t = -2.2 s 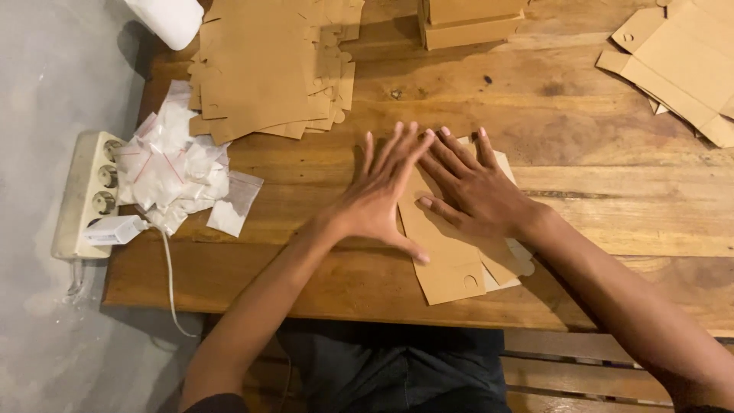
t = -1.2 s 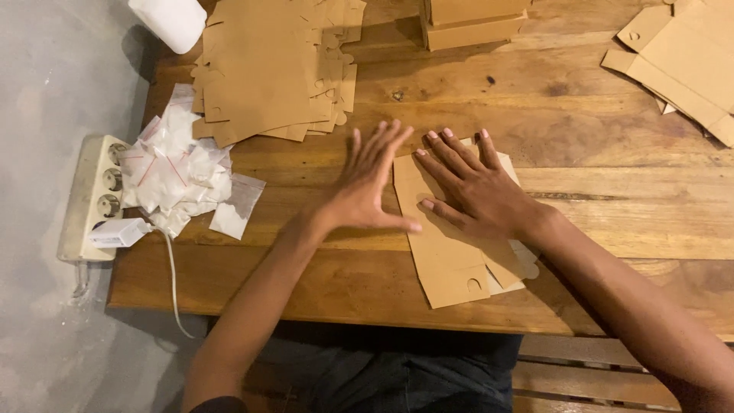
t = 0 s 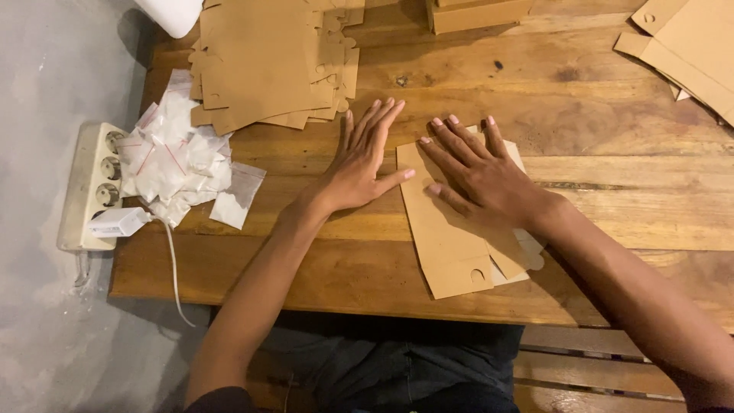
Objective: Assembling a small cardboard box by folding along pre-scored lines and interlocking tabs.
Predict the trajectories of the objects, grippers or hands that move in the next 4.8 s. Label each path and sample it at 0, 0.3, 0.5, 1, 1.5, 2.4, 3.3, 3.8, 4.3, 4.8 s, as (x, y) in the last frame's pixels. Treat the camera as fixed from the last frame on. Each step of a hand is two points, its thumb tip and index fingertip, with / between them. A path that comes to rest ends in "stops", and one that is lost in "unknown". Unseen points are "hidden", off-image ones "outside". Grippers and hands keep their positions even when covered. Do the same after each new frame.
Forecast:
left hand: (417, 175)/(403, 106) (431, 221)/(414, 116) (439, 256)/(435, 131) (432, 258)/(431, 128) (419, 180)/(384, 86) (440, 272)/(454, 143) (409, 172)/(397, 102) (436, 254)/(439, 131) (485, 266)/(503, 199) (496, 252)/(471, 210)
right hand: (427, 190)/(420, 143) (438, 178)/(422, 140) (438, 182)/(424, 136) (438, 182)/(424, 137) (438, 179)/(422, 141) (438, 182)/(428, 150) (437, 178)/(420, 141) (434, 178)/(424, 130) (551, 94)/(532, 67) (541, 92)/(520, 70)

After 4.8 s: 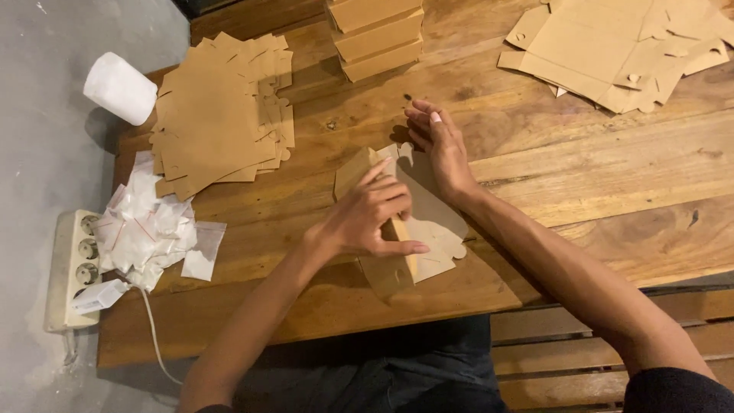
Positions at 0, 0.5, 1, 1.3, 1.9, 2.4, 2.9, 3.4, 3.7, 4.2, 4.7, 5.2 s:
brown cardboard box blank: (401, 220) (362, 230) (354, 194) (347, 180) (338, 187) (331, 186) stops
left hand: (424, 256)/(400, 224) (358, 248)/(345, 199) (397, 244)/(395, 171) (389, 230)/(385, 161) (384, 240)/(377, 164) (354, 186)/(357, 194) (340, 174)/(345, 179) (364, 192)/(358, 192) (367, 192)/(366, 190) (367, 192)/(371, 189) (368, 192)/(370, 190) (378, 187)/(379, 186)
right hand: (435, 115)/(417, 100) (434, 117)/(415, 103) (430, 117)/(424, 115) (441, 158)/(447, 162) (438, 193)/(425, 172) (436, 195)/(413, 180) (423, 181)/(398, 165) (397, 192)/(404, 185) (388, 193)/(405, 178) (394, 190)/(396, 176) (388, 191)/(393, 180) (392, 199)/(391, 184)

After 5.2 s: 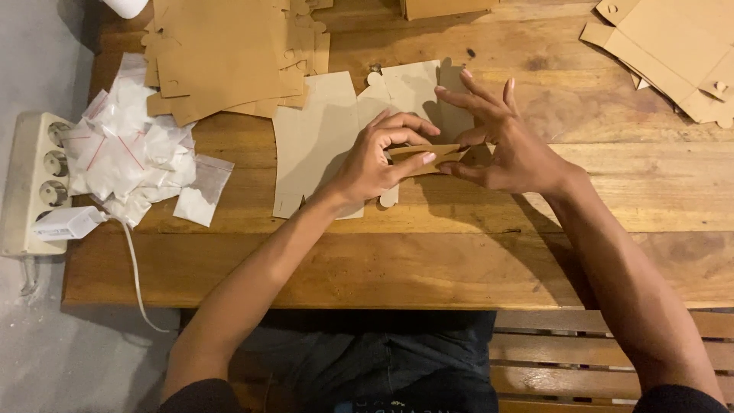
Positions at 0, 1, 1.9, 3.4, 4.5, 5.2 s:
brown cardboard box blank: (376, 138) (378, 129) (381, 132) (391, 133) (456, 157) (469, 152)
left hand: (435, 156)/(434, 155) (395, 179)/(388, 173) (420, 173)/(407, 169) (416, 187)/(406, 186) (375, 145)/(354, 152) (368, 194)/(416, 183)
right hand: (445, 173)/(446, 155) (450, 148)/(451, 148) (426, 159)/(428, 160) (503, 82)/(471, 94) (429, 207)/(426, 202) (405, 187)/(402, 144)

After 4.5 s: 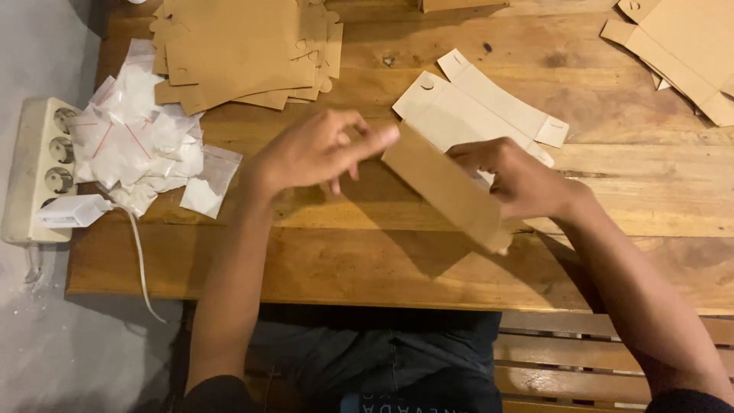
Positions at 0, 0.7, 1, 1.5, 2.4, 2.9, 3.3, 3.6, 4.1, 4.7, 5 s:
brown cardboard box blank: (473, 155) (485, 149) (481, 147) (478, 137) (494, 121) (499, 122) (502, 115) (502, 114) (478, 103) (467, 90) (469, 85)
left hand: (391, 140)/(366, 147) (379, 190)/(429, 180) (382, 181)/(396, 183) (384, 183)/(393, 177) (426, 143)/(419, 141) (438, 160)/(406, 158) (434, 176)/(419, 166) (436, 175)/(413, 175) (424, 155)/(417, 149) (430, 142)/(430, 128) (425, 133)/(423, 126)
right hand: (443, 205)/(439, 200) (417, 184)/(415, 140) (425, 223)/(420, 171) (430, 198)/(420, 188) (449, 142)/(446, 149) (444, 145)/(442, 157) (442, 161)/(439, 164) (445, 167)/(442, 164) (486, 142)/(476, 130) (478, 143)/(479, 132) (493, 125)/(495, 122)

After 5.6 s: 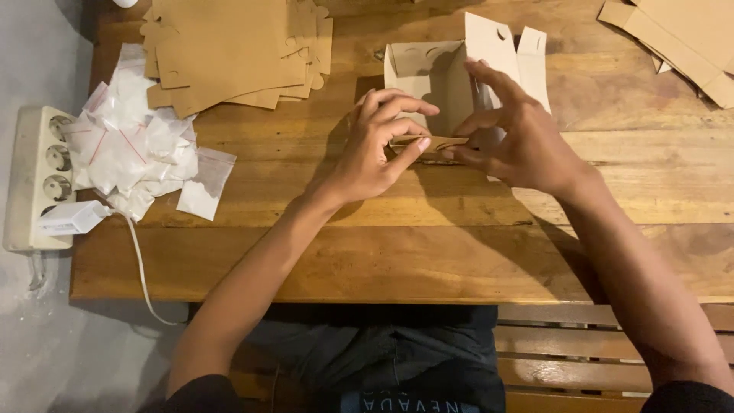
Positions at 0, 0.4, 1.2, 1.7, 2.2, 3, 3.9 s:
brown cardboard box blank: (464, 92) (470, 95) (476, 96) (475, 97) (471, 99) (432, 91) (403, 100)
left hand: (429, 143)/(428, 146) (431, 139)/(430, 143) (437, 155)/(438, 154) (438, 158)/(436, 153) (427, 141)/(424, 136) (451, 165)/(451, 155) (438, 150)/(438, 127)
right hand: (455, 154)/(457, 134) (443, 155)/(450, 136) (449, 161)/(450, 149) (452, 169)/(445, 154) (534, 72)/(530, 56) (542, 100)/(540, 71) (482, 116)/(485, 111)

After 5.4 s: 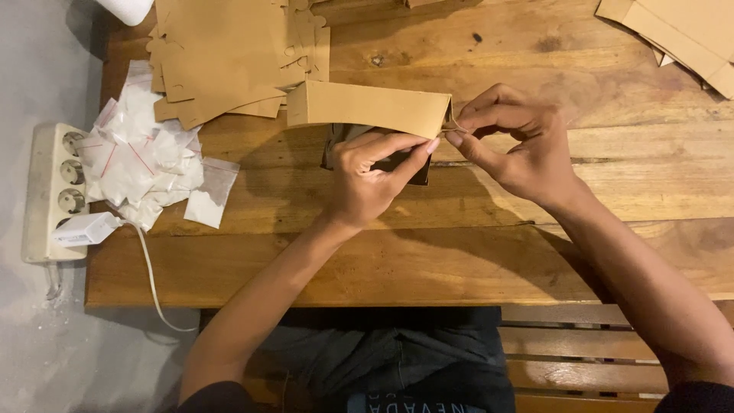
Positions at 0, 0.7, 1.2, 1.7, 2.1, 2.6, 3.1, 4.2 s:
brown cardboard box blank: (376, 126) (386, 120) (405, 115) (407, 111) (445, 101) (468, 94) (488, 82) (489, 93)
left hand: (432, 145)/(431, 140) (433, 159)/(434, 151) (443, 161)/(440, 153) (442, 160)/(435, 150) (378, 112)/(328, 68) (387, 116)/(385, 104) (415, 132)/(411, 125) (426, 140)/(423, 136)
right hand: (450, 138)/(450, 128) (442, 158)/(462, 144) (437, 151)/(481, 145) (446, 152)/(477, 121) (535, 82)/(542, 58) (460, 146)/(453, 143) (438, 141)/(448, 144) (440, 136)/(446, 144)

